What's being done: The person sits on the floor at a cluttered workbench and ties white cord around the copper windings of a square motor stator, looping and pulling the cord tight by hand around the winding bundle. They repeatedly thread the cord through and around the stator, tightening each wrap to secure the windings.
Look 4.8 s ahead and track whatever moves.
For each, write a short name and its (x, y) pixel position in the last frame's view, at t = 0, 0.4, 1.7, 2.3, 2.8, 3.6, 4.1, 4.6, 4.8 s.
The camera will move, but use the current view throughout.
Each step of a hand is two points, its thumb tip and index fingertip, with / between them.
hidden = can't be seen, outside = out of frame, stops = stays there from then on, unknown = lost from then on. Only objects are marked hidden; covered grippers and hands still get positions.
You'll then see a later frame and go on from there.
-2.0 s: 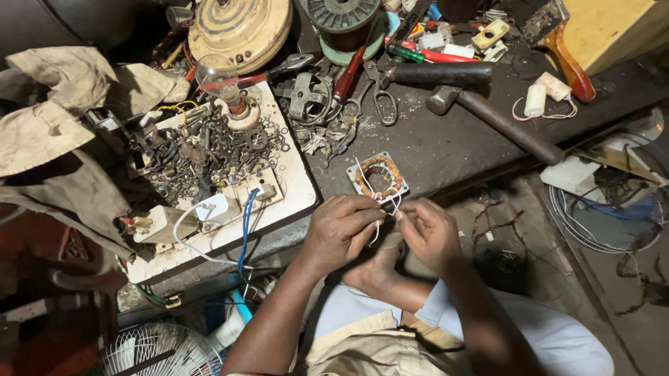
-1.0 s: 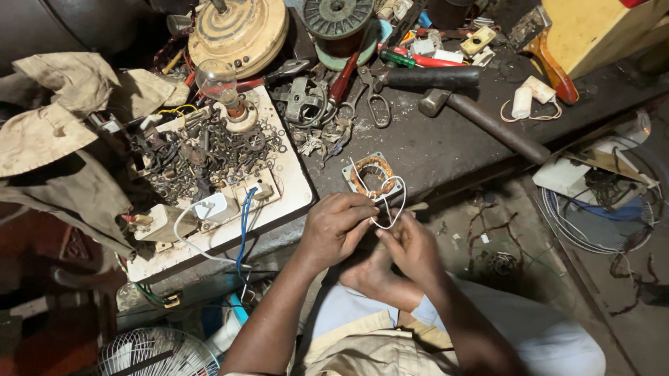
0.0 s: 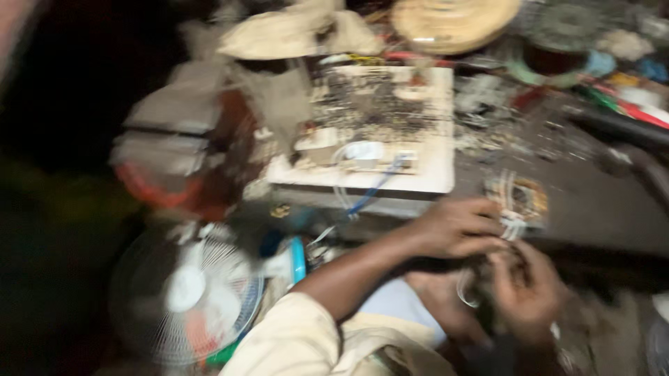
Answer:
white cord: (510, 228) (523, 231) (483, 261) (506, 265) (482, 257) (472, 255) (469, 266) (481, 245) (481, 243)
left hand: (498, 249)/(504, 235) (503, 246)/(512, 224) (496, 243)/(520, 224) (488, 236)/(509, 211) (481, 227)/(494, 205) (475, 221)/(487, 205) (460, 264)/(490, 252) (464, 307)/(487, 302) (465, 304)/(490, 304)
right hand: (499, 257)/(512, 243) (520, 246)/(529, 241) (502, 249)/(510, 247) (502, 318)/(501, 315) (470, 305)/(471, 302) (452, 306)/(452, 308) (446, 314)/(446, 314) (476, 332)/(497, 313) (485, 333)/(511, 310)

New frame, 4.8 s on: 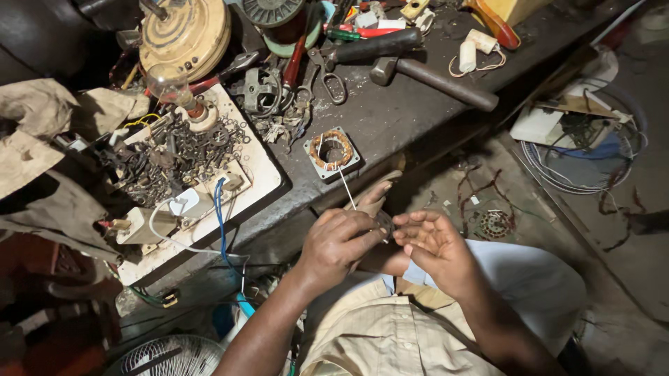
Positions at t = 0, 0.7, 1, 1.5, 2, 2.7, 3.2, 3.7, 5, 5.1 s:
white cord: (348, 192) (342, 201) (338, 202) (335, 202) (344, 202) (361, 202) (361, 206) (359, 205) (357, 192) (362, 197)
left hand: (371, 245)/(383, 232) (361, 245)/(373, 230) (362, 236)/(363, 226) (361, 228)/(356, 221) (371, 243)/(368, 237) (343, 229)/(350, 209) (361, 207)/(362, 197) stops
right hand: (410, 248)/(413, 218) (392, 242)/(394, 219) (392, 245)/(385, 226) (383, 250)/(380, 234) (405, 228)/(402, 221) (379, 232)/(374, 228) (434, 189)/(432, 183) (371, 134)/(366, 127) (376, 227)/(360, 212) (384, 209)/(376, 197)

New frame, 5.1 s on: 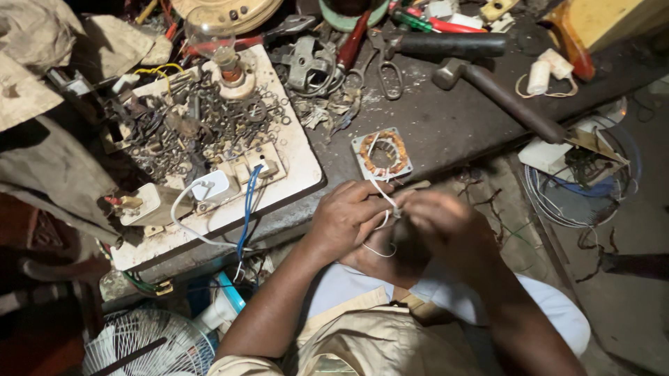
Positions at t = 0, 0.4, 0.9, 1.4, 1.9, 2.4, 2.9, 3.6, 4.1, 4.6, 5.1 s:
white cord: (389, 205) (366, 200) (360, 194) (362, 195) (367, 193) (368, 204) (365, 214) (407, 205) (408, 201) (419, 190) (409, 214)
left hand: (383, 216)/(392, 204) (365, 208)/(367, 198) (357, 202)/(358, 196) (361, 204)/(363, 197) (363, 206)/(364, 199) (361, 220)/(363, 214) (359, 242)/(357, 237) (385, 179)/(385, 173) (390, 181)/(393, 175) (398, 160)/(402, 154) (369, 203)/(372, 198)
right hand: (411, 222)/(405, 208) (387, 193)/(386, 179) (375, 189)/(375, 177) (379, 184)/(379, 176) (388, 202)/(390, 198) (394, 241)/(396, 235) (378, 251)/(378, 243) (451, 233)/(447, 221) (442, 254)/(436, 244) (462, 259)/(457, 254) (481, 281)/(482, 275)

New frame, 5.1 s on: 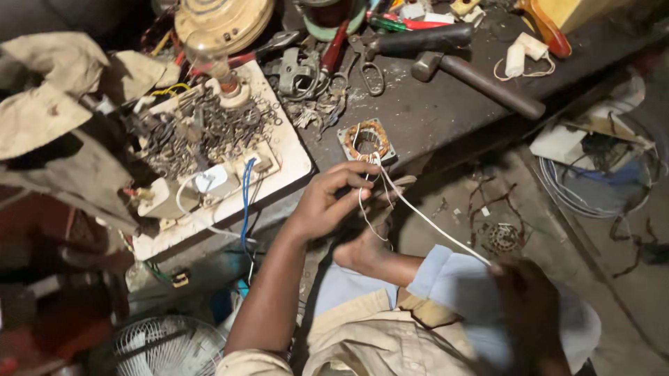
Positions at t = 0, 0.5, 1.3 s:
white cord: (410, 207) (370, 182) (386, 180)
right hand: (494, 271)/(495, 265) (384, 179)/(384, 170) (396, 182)/(396, 180)

